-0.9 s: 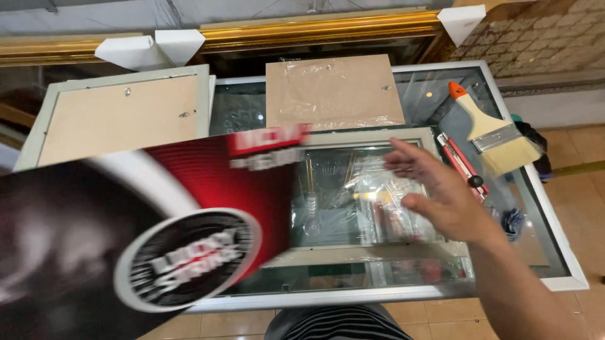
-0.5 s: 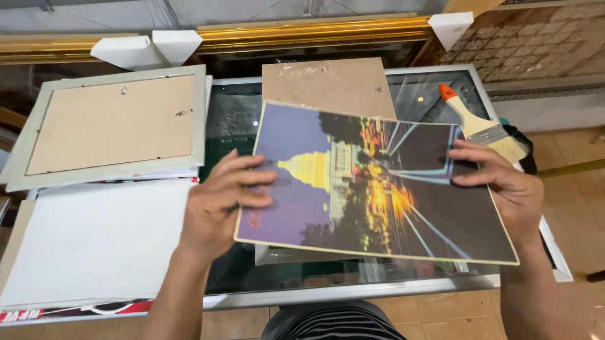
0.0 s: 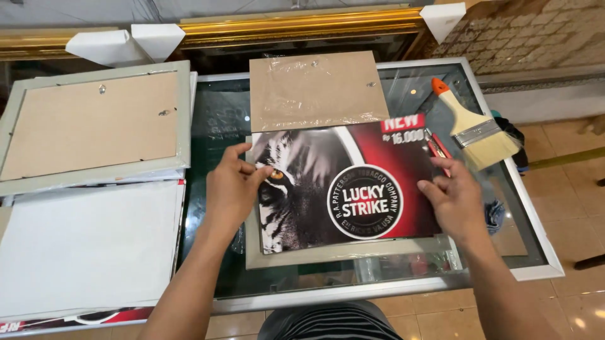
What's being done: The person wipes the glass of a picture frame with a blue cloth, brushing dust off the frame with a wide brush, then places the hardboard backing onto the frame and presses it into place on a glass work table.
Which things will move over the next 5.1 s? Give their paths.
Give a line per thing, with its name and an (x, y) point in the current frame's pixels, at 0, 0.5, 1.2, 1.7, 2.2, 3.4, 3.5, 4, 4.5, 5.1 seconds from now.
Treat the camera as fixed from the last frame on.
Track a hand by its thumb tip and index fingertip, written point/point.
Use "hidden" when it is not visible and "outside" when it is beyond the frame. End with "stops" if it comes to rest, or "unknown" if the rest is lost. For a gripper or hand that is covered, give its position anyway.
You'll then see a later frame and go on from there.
brown hardboard backing: (318, 90) (318, 90) (318, 90) (318, 90) (318, 90) (314, 89) (308, 86) (324, 44) (404, 57) (351, 179)
clear plastic film: (318, 94) (318, 94) (318, 89) (330, 95) (334, 165) (334, 190) (334, 190) (334, 190) (331, 188) hidden
left hand: (269, 173)/(250, 148) (336, 204)/(312, 161) (275, 125)/(260, 116) (292, 94)/(269, 71) (287, 209)/(298, 201) (251, 102)/(247, 110) (264, 107)/(259, 109) (261, 90)/(300, 95) (379, 202)/(386, 179) (376, 260)/(351, 219)
right hand: (422, 187)/(432, 164) (358, 199)/(365, 161) (385, 120)/(399, 117) (385, 99)/(392, 78) (418, 191)/(406, 192) (374, 102)/(384, 91) (365, 100)/(376, 88) (388, 88)/(367, 63) (438, 98)/(433, 70) (411, 197)/(369, 180)

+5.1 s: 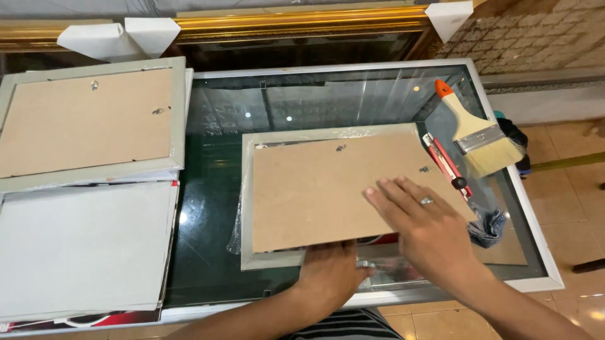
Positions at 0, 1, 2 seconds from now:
brown hardboard backing: (352, 189) (332, 190) (334, 189)
left hand: (374, 271)/(350, 227) (288, 244)/(256, 201) (280, 157)/(274, 134)
right hand: (414, 211)/(371, 192) (369, 238)/(370, 191) (368, 160)/(373, 132)

